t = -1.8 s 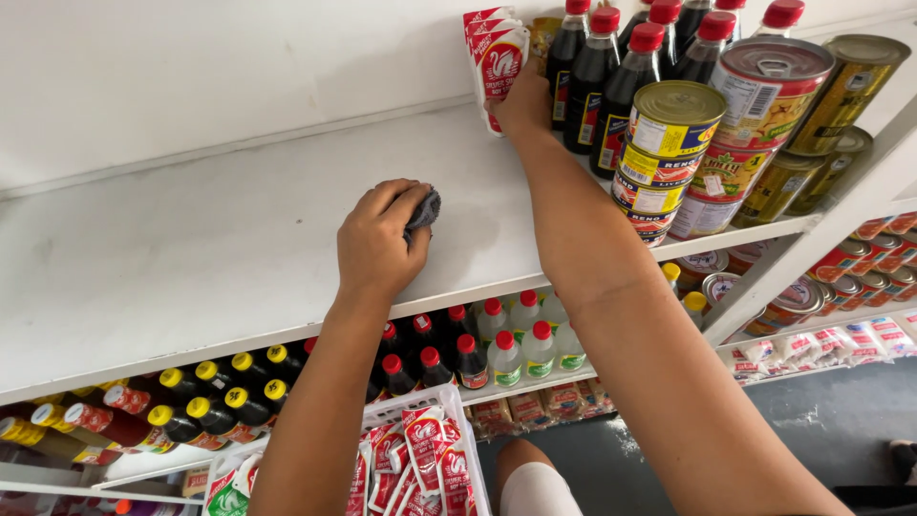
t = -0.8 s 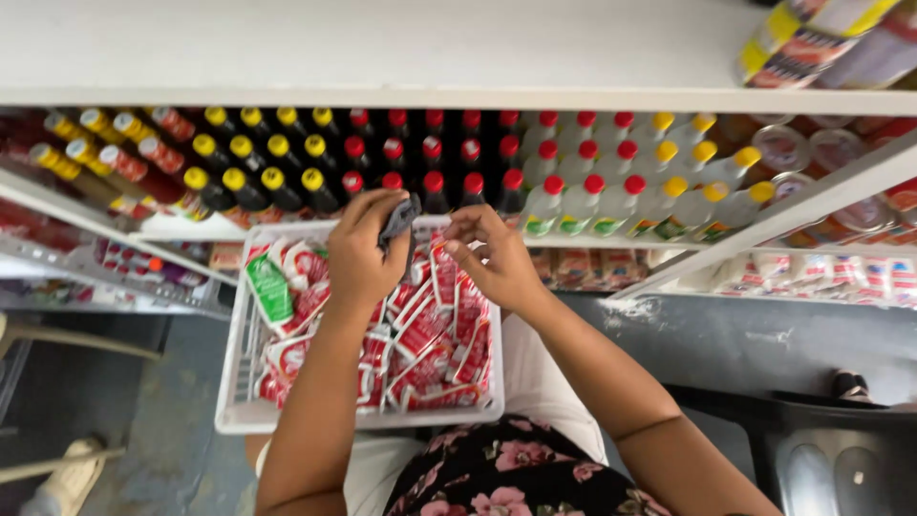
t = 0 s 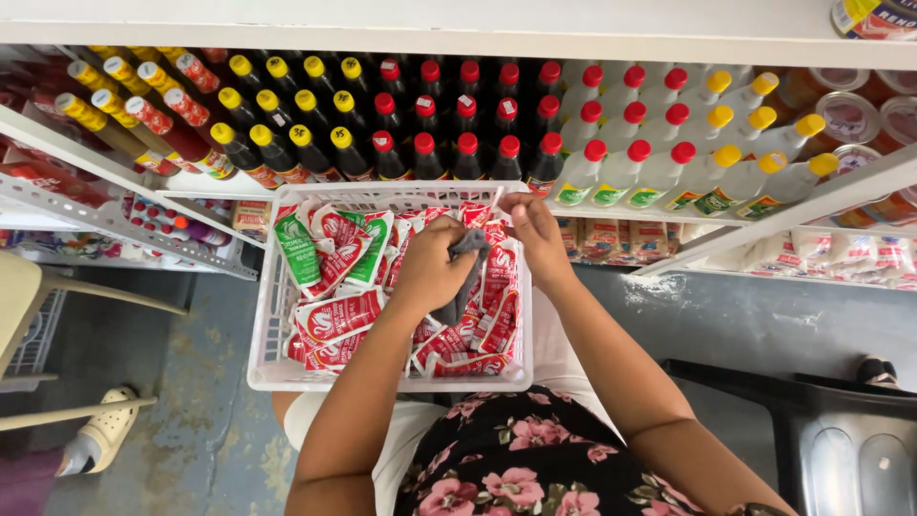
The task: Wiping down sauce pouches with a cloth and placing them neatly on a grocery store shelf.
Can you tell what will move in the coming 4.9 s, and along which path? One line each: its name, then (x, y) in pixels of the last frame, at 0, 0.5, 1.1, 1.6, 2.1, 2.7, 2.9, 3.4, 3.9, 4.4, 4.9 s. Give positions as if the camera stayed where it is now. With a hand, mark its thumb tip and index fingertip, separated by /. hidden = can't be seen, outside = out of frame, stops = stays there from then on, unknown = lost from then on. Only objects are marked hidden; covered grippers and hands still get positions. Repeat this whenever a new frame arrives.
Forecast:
gray cloth: (463, 269) (425, 245) (456, 196) (473, 254) (449, 243) (540, 282) (502, 264) (613, 76) outside outside outside
red soy sauce pouch: (494, 229) (482, 246) (481, 265) (492, 215) (565, 243) (595, 212) (559, 181) (684, 60) outside outside outside
left hand: (472, 251)/(469, 242) (440, 233)/(430, 205) (466, 205)/(456, 173) (501, 293)/(495, 249) (457, 260)/(460, 225) (545, 320)/(569, 279) (513, 288)/(525, 253) (638, 37)/(644, 30) outside outside outside
right hand: (517, 208)/(504, 199) (506, 200)/(458, 206) (512, 221)/(453, 220) (534, 188)/(483, 163) (556, 210)/(540, 218) (586, 168)/(571, 181) (623, 137)/(579, 153) (679, 84)/(718, 37) outside outside outside

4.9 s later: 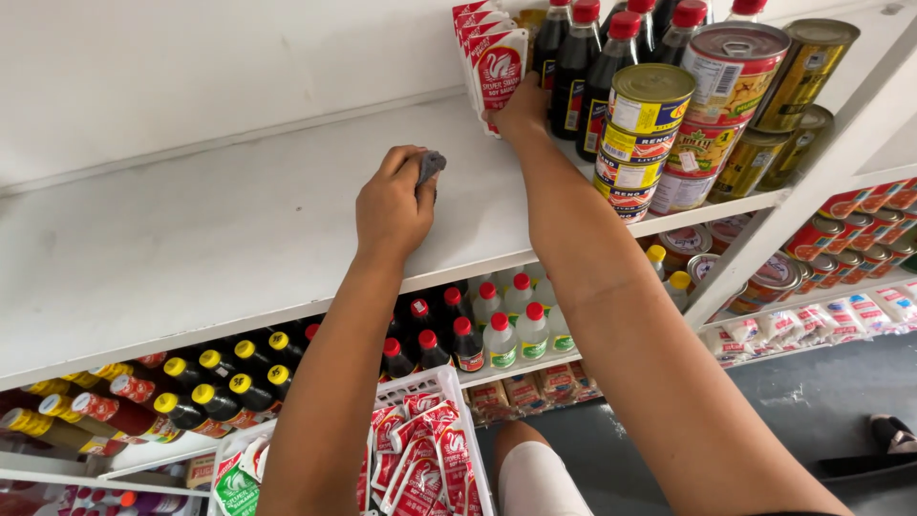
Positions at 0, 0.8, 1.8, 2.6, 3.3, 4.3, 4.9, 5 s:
gray cloth: (428, 166) (429, 224) (367, 468) (356, 470) outside outside (367, 350) (381, 333)
red soy sauce pouch: (500, 77) (489, 108) hidden hidden hidden hidden hidden hidden
red soy sauce pouch: hidden hidden hidden outside (393, 476) (376, 447) (415, 315) (433, 293)
left hand: (432, 174)/(429, 161) (422, 234)/(423, 198) (360, 444)/(362, 446) (358, 480)/(346, 453) outside outside/(330, 480) (370, 340)/(377, 320) (386, 320)/(393, 295)
right hand: (482, 117)/(526, 83) (462, 116)/(495, 87) (394, 410)/(392, 407) (402, 435)/(354, 465) (402, 415)/(371, 432) (381, 401)/(393, 410) (401, 371)/(434, 320) (415, 340)/(446, 297)

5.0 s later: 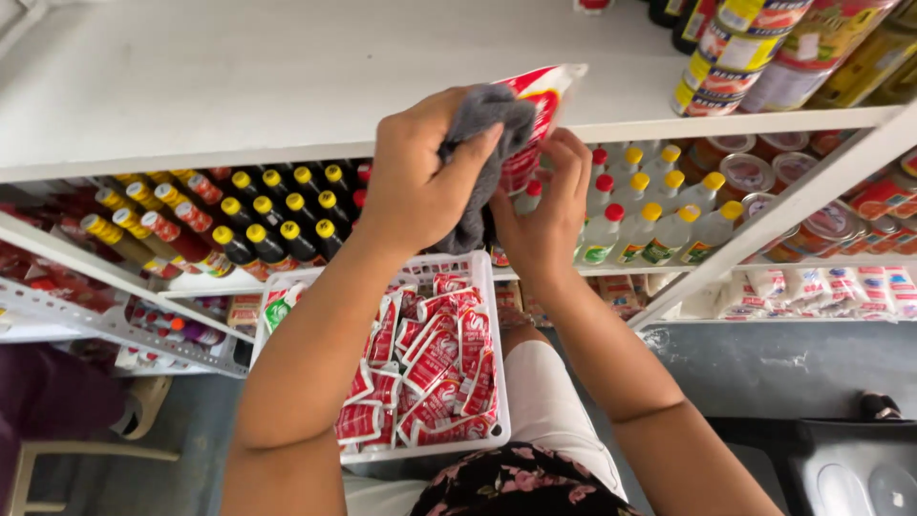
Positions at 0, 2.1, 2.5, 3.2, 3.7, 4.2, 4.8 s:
gray cloth: (481, 143) (455, 64) (378, 297) (393, 308) (407, 319) (395, 284) (373, 337)
red soy sauce pouch: hidden hidden hidden hidden (394, 287) (423, 300) (411, 297)
left hand: (492, 127)/(502, 103) (454, 51)/(454, 26) (378, 283)/(371, 275) (399, 318)/(392, 321) (396, 303)/(394, 282) (423, 305)/(414, 273) (378, 341)/(370, 316)

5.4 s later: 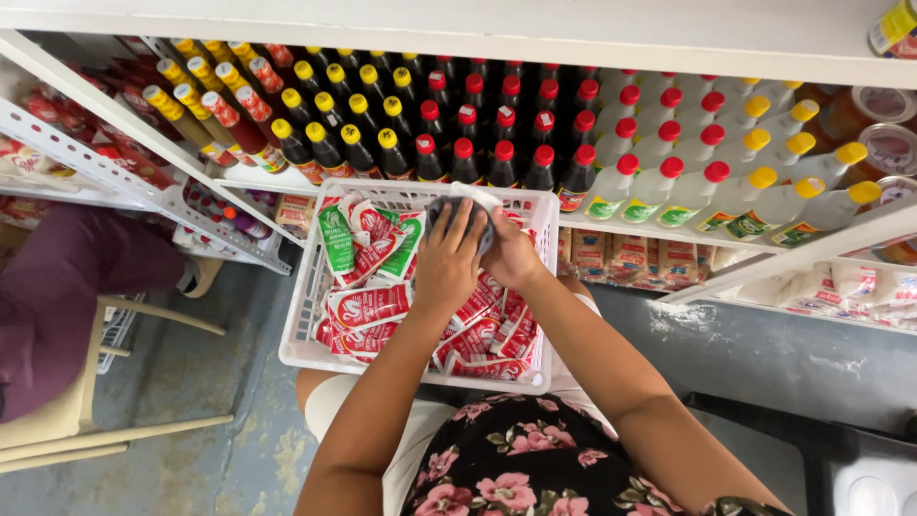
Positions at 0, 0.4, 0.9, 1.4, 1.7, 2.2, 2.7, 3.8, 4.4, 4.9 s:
gray cloth: (458, 222) (466, 253) (481, 235) (584, 181) outside outside outside (470, 261) (453, 247) (447, 270)
red soy sauce pouch: (480, 212) (491, 194) (497, 177) (670, 87) outside outside outside hidden hidden hidden
left hand: (476, 251)/(481, 215) (464, 270)/(475, 233) (472, 242)/(489, 203) (571, 165)/(622, 118) outside outside outside (483, 238)/(480, 223) (462, 232)/(456, 223) (450, 260)/(451, 233)
right hand: (497, 210)/(468, 207) (516, 187)/(484, 182) (514, 211)/(516, 163) (600, 161)/(660, 116) outside outside outside (516, 194)/(511, 192) (489, 231)/(489, 247) (523, 206)/(490, 196)

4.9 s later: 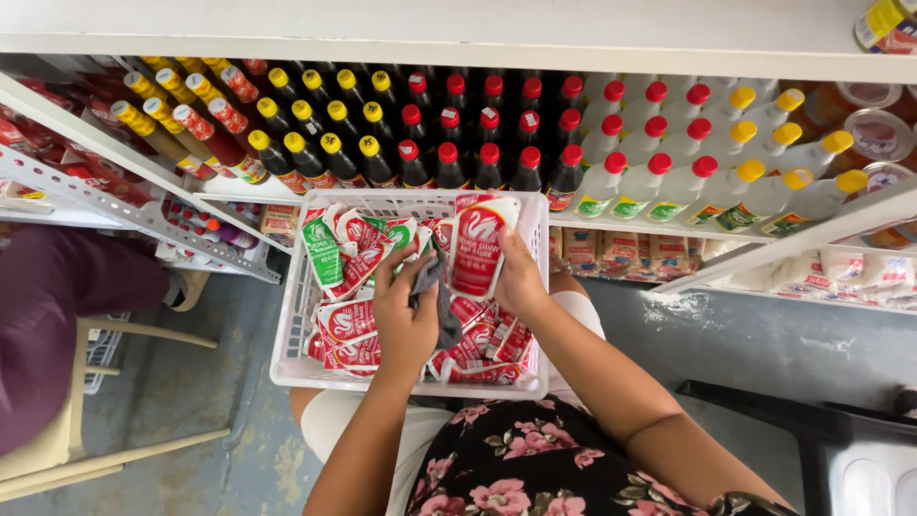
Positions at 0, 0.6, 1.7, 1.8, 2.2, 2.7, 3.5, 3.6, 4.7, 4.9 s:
gray cloth: (434, 294) (445, 214) (485, 291) (465, 276) (523, 212) outside outside outside (479, 224) (452, 288)
red soy sauce pouch: (480, 247) (468, 276) (536, 228) (524, 210) (572, 184) outside outside outside hidden hidden
left hand: (437, 283)/(436, 256) (444, 215)/(439, 191) (483, 299)/(497, 272) (473, 275)/(485, 252) (536, 188)/(547, 162) outside outside outside (493, 204)/(490, 191) (473, 268)/(461, 270)
right hand: (511, 222)/(476, 212) (497, 251)/(461, 244) (545, 188)/(526, 197) (562, 180)/(534, 182) (599, 166)/(585, 158) (718, 32)/outside outside outside unknown

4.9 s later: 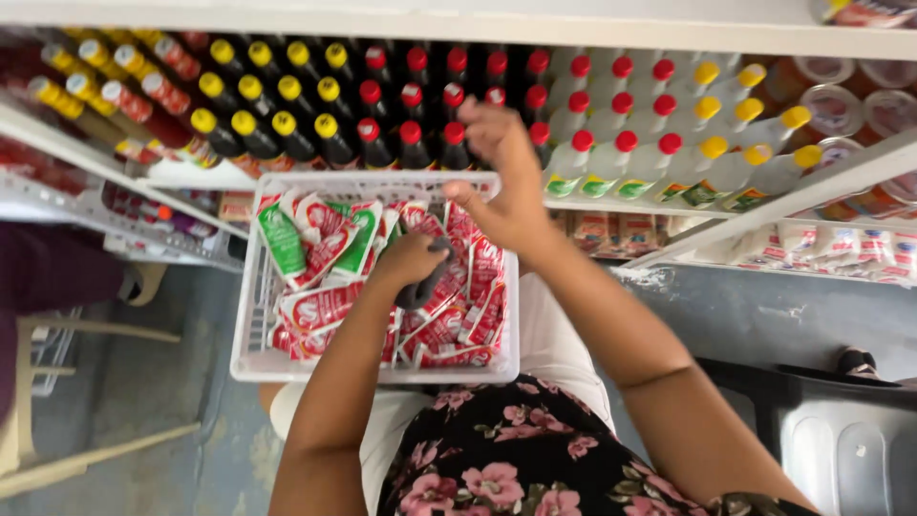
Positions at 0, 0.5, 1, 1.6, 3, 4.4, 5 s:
gray cloth: (427, 275) (426, 291) (411, 265) (443, 216) (460, 277) outside outside
red soy sauce pouch: hidden (456, 215) (446, 218) (450, 199) (514, 184) outside outside
left hand: (447, 253)/(435, 255) (441, 271)/(434, 271) (401, 235)/(410, 224) (471, 256)/(472, 213) (458, 278)/(466, 245) outside outside
right hand: (440, 185)/(475, 128) (456, 219)/(467, 206) (478, 210)/(428, 208) (517, 204)/(442, 199) (546, 156)/(507, 165) outside outside

